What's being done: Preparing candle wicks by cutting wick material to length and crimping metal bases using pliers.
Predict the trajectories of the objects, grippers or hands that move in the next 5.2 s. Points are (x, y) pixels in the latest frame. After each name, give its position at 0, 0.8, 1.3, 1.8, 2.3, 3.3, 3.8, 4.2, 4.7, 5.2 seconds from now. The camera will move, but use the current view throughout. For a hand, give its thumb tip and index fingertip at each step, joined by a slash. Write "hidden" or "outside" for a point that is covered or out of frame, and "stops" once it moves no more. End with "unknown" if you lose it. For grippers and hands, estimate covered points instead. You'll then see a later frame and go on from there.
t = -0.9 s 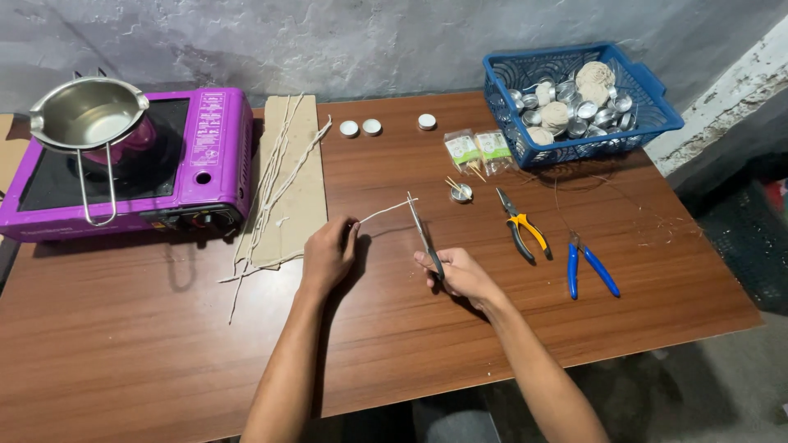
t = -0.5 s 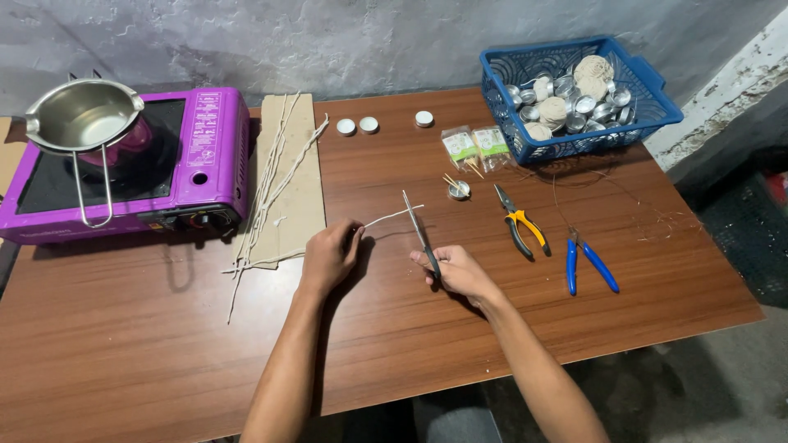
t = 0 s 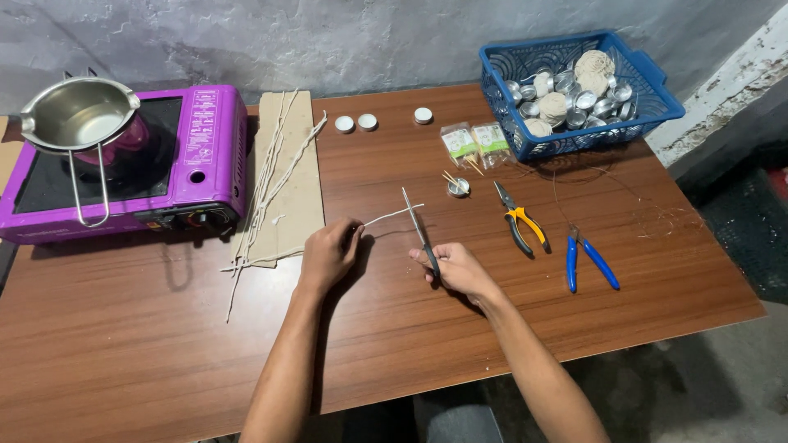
black-handled scissors: (425, 241) (425, 245) (429, 245) (437, 242) (552, 208) stops
long white wick strand: (320, 244) (321, 245) (325, 245) (315, 244) (282, 238) stops
short white wick piece: hidden hidden hidden (436, 175) (436, 175) (436, 175) (436, 175) (440, 198) (445, 224) (445, 224)
left hand: (364, 232)/(364, 229) (367, 236)/(366, 231) (371, 240)/(370, 234) (360, 230)/(359, 227) (316, 219)/(315, 204) (324, 220)/(324, 215) (325, 221)/(320, 209) stops
right hand: (409, 251)/(425, 268) (409, 254)/(426, 274) (416, 250)/(429, 276) (420, 252)/(432, 270) (541, 230)/(562, 228) (551, 208)/(564, 210) (460, 186)/(452, 177) (440, 198)/(434, 179) (458, 237)/(449, 223) (483, 186)/(471, 168)

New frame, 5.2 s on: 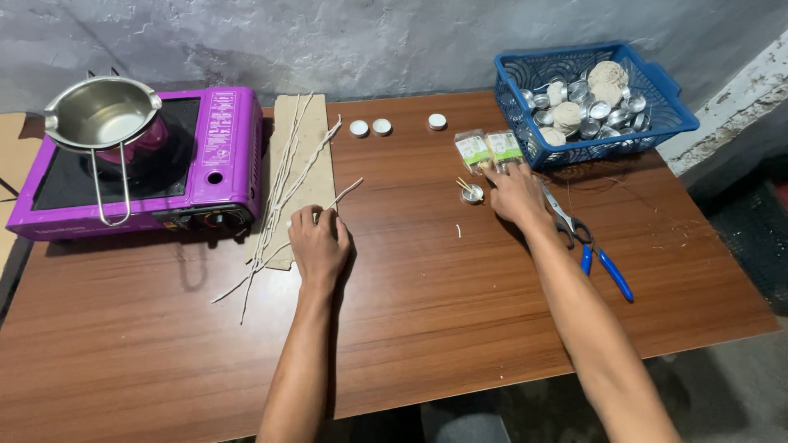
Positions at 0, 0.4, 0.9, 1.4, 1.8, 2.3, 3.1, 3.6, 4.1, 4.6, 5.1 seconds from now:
wooden toothpicks: hidden hidden hidden (487, 174) (488, 181) (493, 206) (430, 242) (425, 255) stops
left hand: (337, 222)/(332, 214) (338, 222)/(334, 214) (337, 222)/(333, 213) (338, 222)/(334, 213) (337, 222)/(333, 213) (336, 221)/(334, 214) (407, 246)/(409, 230) (416, 259)/(418, 255) (417, 262)/(419, 257) (413, 255)/(413, 251) (416, 258)/(420, 260)
right hand: (496, 192)/(485, 174) (498, 188)/(495, 175) (494, 188)/(488, 174) (497, 187)/(496, 183) (495, 189)/(498, 188) (501, 217)/(500, 214) (444, 245)/(438, 240) (438, 258)/(430, 253) stops

